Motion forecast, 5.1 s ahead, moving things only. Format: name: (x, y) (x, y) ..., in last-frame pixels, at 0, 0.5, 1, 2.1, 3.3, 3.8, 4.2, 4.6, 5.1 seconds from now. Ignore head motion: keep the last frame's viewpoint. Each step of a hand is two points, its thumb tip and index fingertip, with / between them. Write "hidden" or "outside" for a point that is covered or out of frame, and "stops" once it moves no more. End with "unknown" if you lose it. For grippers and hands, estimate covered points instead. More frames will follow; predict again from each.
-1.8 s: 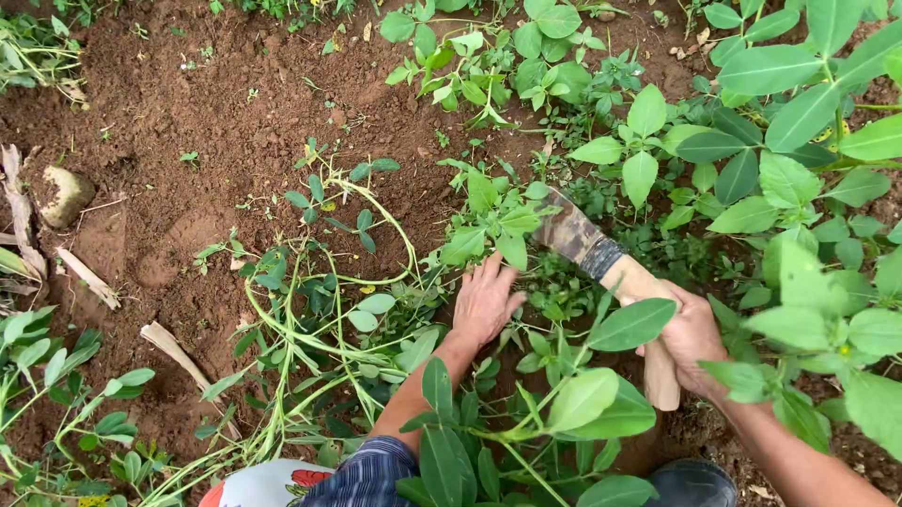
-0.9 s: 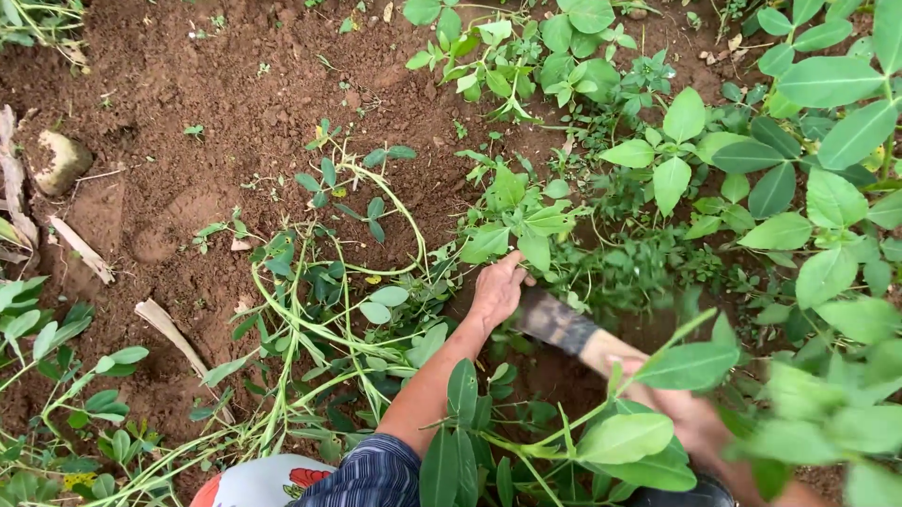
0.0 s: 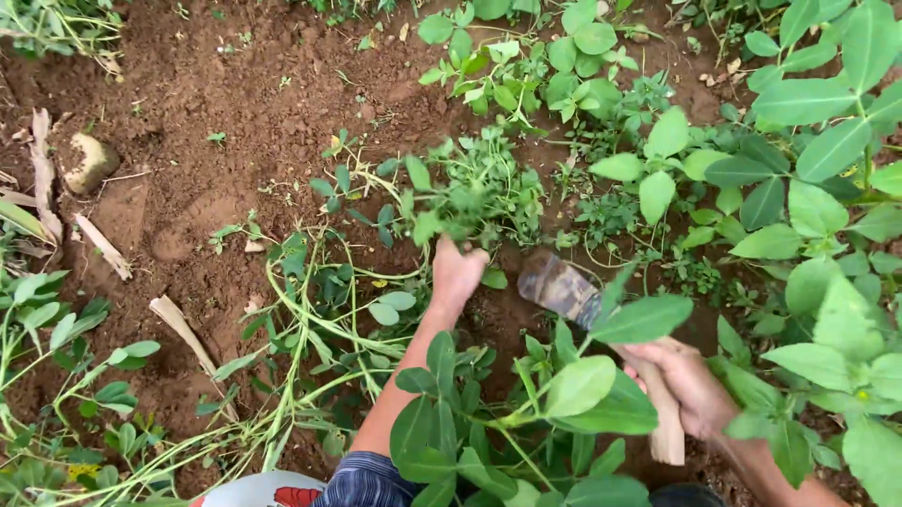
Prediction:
wooden-handled weeding knife: (615, 327) (579, 344) (554, 337) (562, 301) (576, 276) (530, 298) (617, 289) (591, 267) (554, 266)
bunch of green weeds: (472, 197) (569, 227) (475, 191) (469, 200) (546, 151) (405, 193) (489, 131) (578, 133) (407, 160)
left hand: (479, 251)/(462, 226) (536, 264)/(539, 255) (469, 222)/(478, 220) (464, 245)/(467, 230) (528, 213)/(525, 200) (409, 212)/(431, 220) (489, 193)/(490, 199) (567, 182)/(556, 176) (442, 191)/(434, 194)
right hand: (632, 346)/(624, 347) (589, 354)/(583, 373) (561, 363)/(561, 335) (564, 330)/(574, 306) (573, 285)/(577, 293) (547, 334)/(554, 292) (611, 309)/(613, 314) (584, 274)/(588, 282) (559, 293)/(572, 263)

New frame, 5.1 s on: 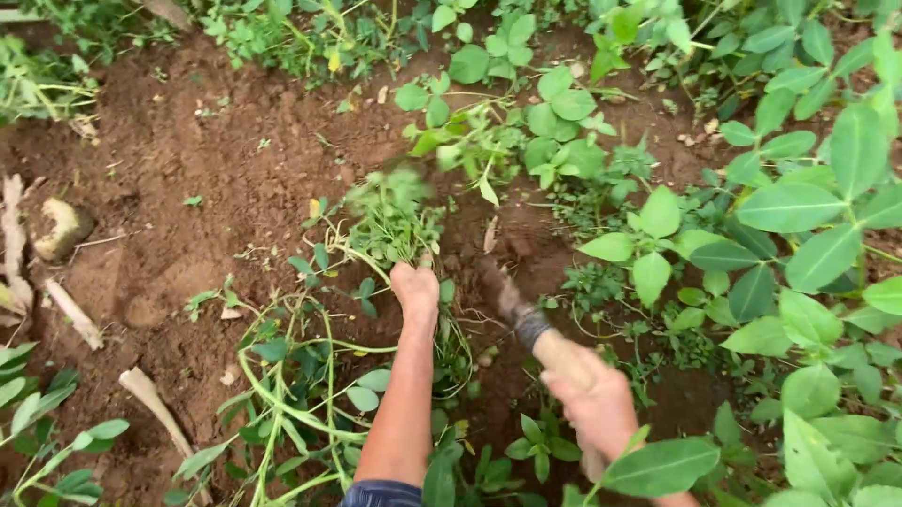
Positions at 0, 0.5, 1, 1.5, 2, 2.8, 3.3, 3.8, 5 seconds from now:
wooden-handled weeding knife: (544, 342) (502, 277) (642, 356) (711, 503) (664, 484) (755, 482) (676, 405) (710, 481) (677, 506)
bunch of green weeds: (392, 223) (456, 168) (464, 250) (518, 343) (583, 353) (552, 323) (550, 316) (547, 313) (530, 320)
left hand: (428, 252)/(420, 254) (444, 225)/(439, 211) (468, 303)/(466, 296) (509, 403)/(497, 386) (558, 417)/(561, 387) (550, 373)/(549, 367) (561, 368)/(557, 369) (582, 372)/(566, 362) (556, 377)/(551, 379)
right hand: (550, 372)/(563, 338) (496, 290)/(501, 291) (652, 397)/(651, 353) outside (664, 489)/(657, 482) (769, 504)/(763, 497) (677, 430)/(682, 405) (721, 506)/outside outside

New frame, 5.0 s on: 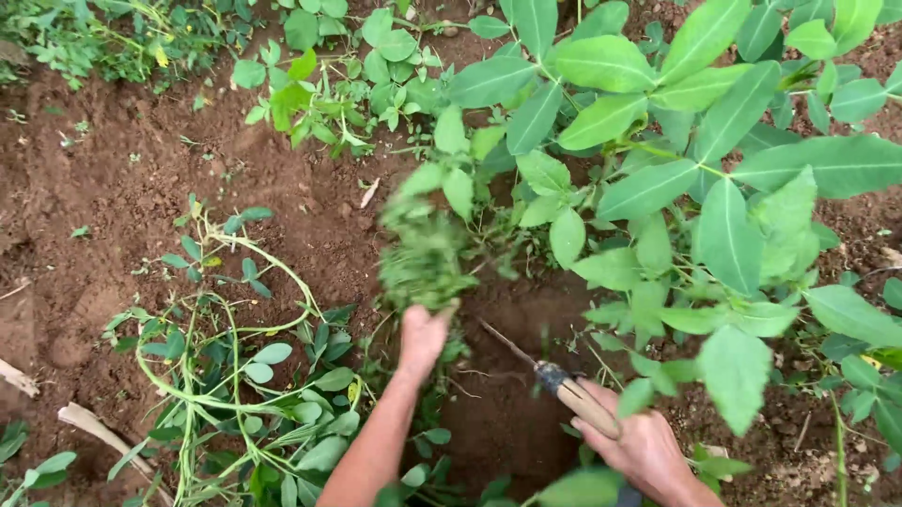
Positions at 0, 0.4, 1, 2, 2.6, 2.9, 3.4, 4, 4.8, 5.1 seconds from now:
wooden-handled weeding knife: (561, 386) (550, 340) (599, 339) (671, 405) (688, 433) (660, 433) (651, 429) (723, 412) (663, 376) (638, 394)
bunch of green weeds: (423, 261) (477, 259) (410, 229) (548, 313) (570, 310) (582, 306) (518, 275) (500, 237) (614, 252) (507, 239)
left hand: (458, 306)/(456, 310) (465, 308)/(452, 308) (418, 281)/(402, 265) (520, 350)/(520, 342) (584, 362)/(563, 331) (561, 340)/(563, 333) (533, 303)/(532, 298) (528, 263)/(519, 290) (603, 284)/(601, 288) (543, 274)/(531, 311)
right hand: (580, 426)/(584, 380) (563, 358)/(560, 360) (605, 354)/(609, 359) (673, 429)/(674, 408) (684, 440)/(679, 439) (657, 445)/(650, 443) (640, 456)/(639, 435) (720, 443)/(722, 433) (655, 394)/(657, 383) (644, 432)/(661, 395)

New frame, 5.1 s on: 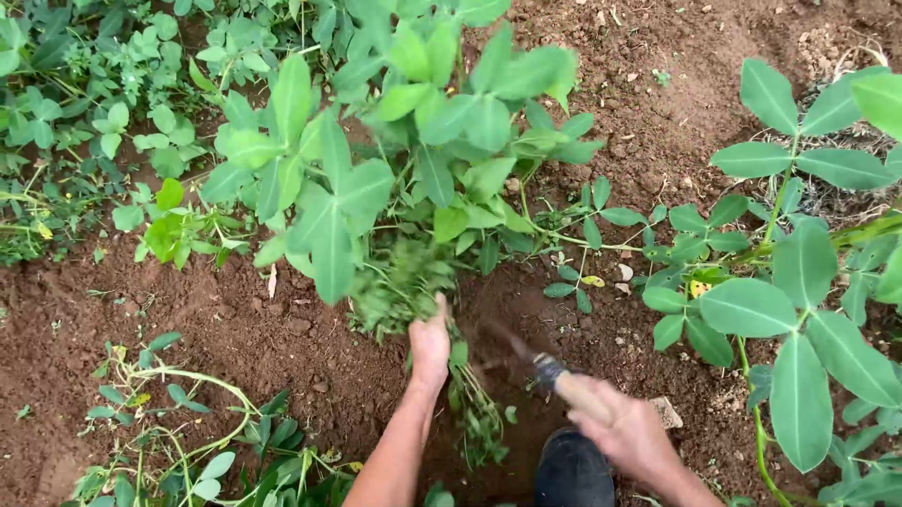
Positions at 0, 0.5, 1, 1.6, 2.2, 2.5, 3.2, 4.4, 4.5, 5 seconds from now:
wooden-handled weeding knife: (561, 382) (588, 335) (627, 329) (658, 344) (596, 307) (592, 307) (630, 276) (575, 372) (596, 368) (525, 327)
bunch of green weeds: (403, 282) (516, 245) (466, 277) (539, 230) (556, 208) (524, 229) (332, 320) (362, 310) (327, 317) (428, 234)
left hand: (448, 301)/(448, 339) (513, 278)/(518, 277) (524, 294)/(519, 290) (535, 272)/(529, 276) (543, 259)/(527, 262) (529, 267)/(530, 266) (384, 321)/(369, 318) (417, 310)/(402, 311) (392, 305)/(368, 298) (493, 267)/(446, 265)
right hand: (576, 416)/(582, 374) (588, 347)/(589, 347) (624, 358)/(641, 328) (669, 367)/(665, 372) (598, 313)/(592, 319) (588, 323)/(597, 312) (625, 301)/(639, 282) (581, 405)/(589, 373) (604, 396)/(607, 382) (527, 336)/(524, 340)

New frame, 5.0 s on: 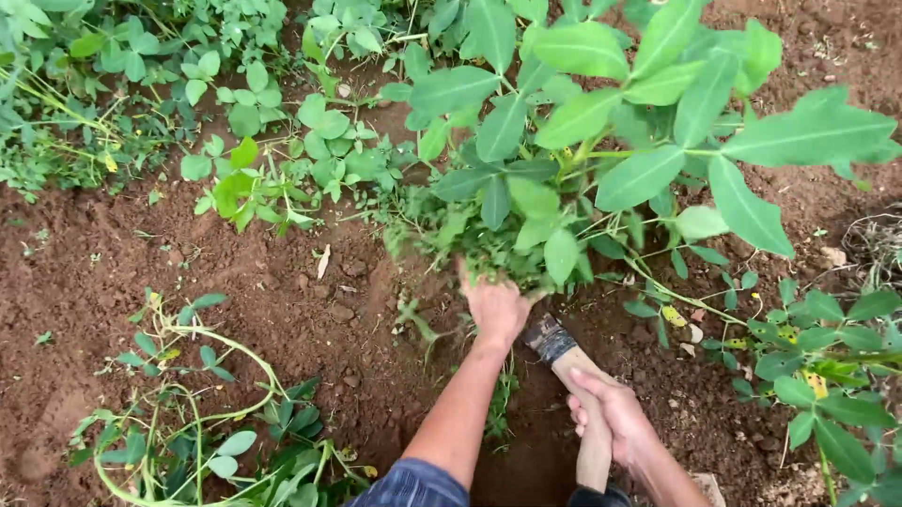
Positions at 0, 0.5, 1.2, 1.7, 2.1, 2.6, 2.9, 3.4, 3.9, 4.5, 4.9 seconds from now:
wooden-handled weeding knife: (572, 365) (572, 365) (567, 378) (617, 413) (558, 376) (603, 391) (505, 359) (520, 335) (509, 287) (464, 370) (595, 368)
bunch of green weeds: (486, 246) (457, 251) (349, 258) (493, 274) (498, 267) (343, 263) (395, 265) (375, 214) (422, 192) (331, 267) (409, 234)
left hand: (549, 295)/(498, 281) (505, 265)/(510, 285) (356, 309)/(351, 308) (484, 316)/(477, 323) (486, 310)/(487, 315) (379, 299)/(371, 323) (413, 318)/(398, 329) (439, 261)/(419, 260) (460, 237)/(456, 229) (375, 299)/(390, 315) (446, 270)/(443, 281)
right hand: (574, 375)/(567, 378) (568, 389)/(572, 381) (566, 415)/(570, 387) (626, 434)/(627, 438) (550, 395)/(553, 389) (609, 435)/(611, 433) (512, 396)/(517, 386) (530, 359)/(530, 359) (510, 301)/(519, 302) (501, 412)/(490, 358) (600, 412)/(605, 412)

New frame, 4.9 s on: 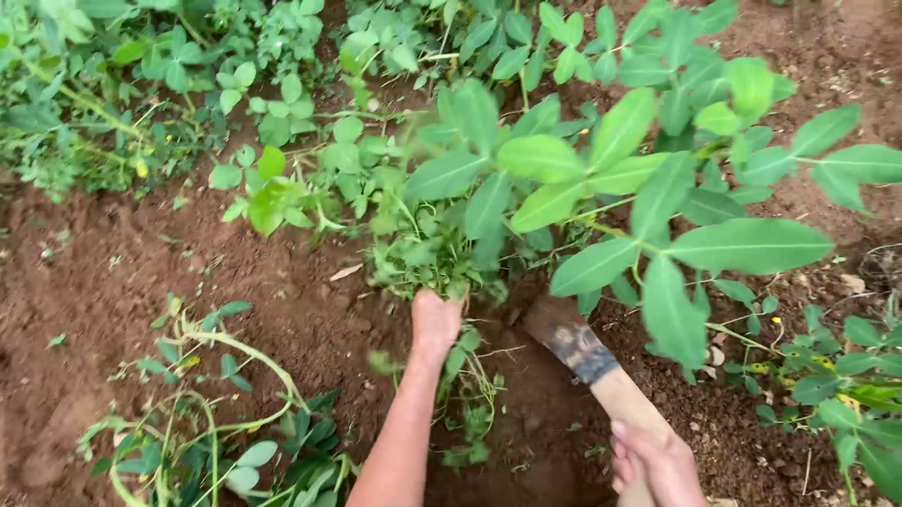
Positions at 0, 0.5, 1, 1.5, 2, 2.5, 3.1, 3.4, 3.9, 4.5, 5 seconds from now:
wooden-handled weeding knife: (612, 386) (605, 345) (623, 333) (630, 345) (600, 344) (639, 374) (603, 351) (602, 365) (601, 383) outside outside
bunch of green weeds: (430, 246) (508, 202) (557, 194) (525, 201) (490, 203) (422, 199) (436, 231) (434, 253) (470, 248) outside outside
left hand: (465, 283)/(461, 294) (567, 258)/(556, 247) (575, 261)/(580, 255) (567, 252)/(563, 246) (537, 255)/(535, 248) (466, 266)/(471, 257) (472, 271)/(460, 267) (470, 321)/(420, 303) (529, 307)/(513, 320) outside outside
right hand: (617, 431)/(621, 431) (606, 368)/(605, 370) (618, 361)/(624, 361) (632, 372)/(628, 378) (613, 389)/(628, 351) (646, 422)/(648, 426) (604, 394)/(621, 366) (596, 412)/(618, 391) (599, 435)/(600, 406) outside outside

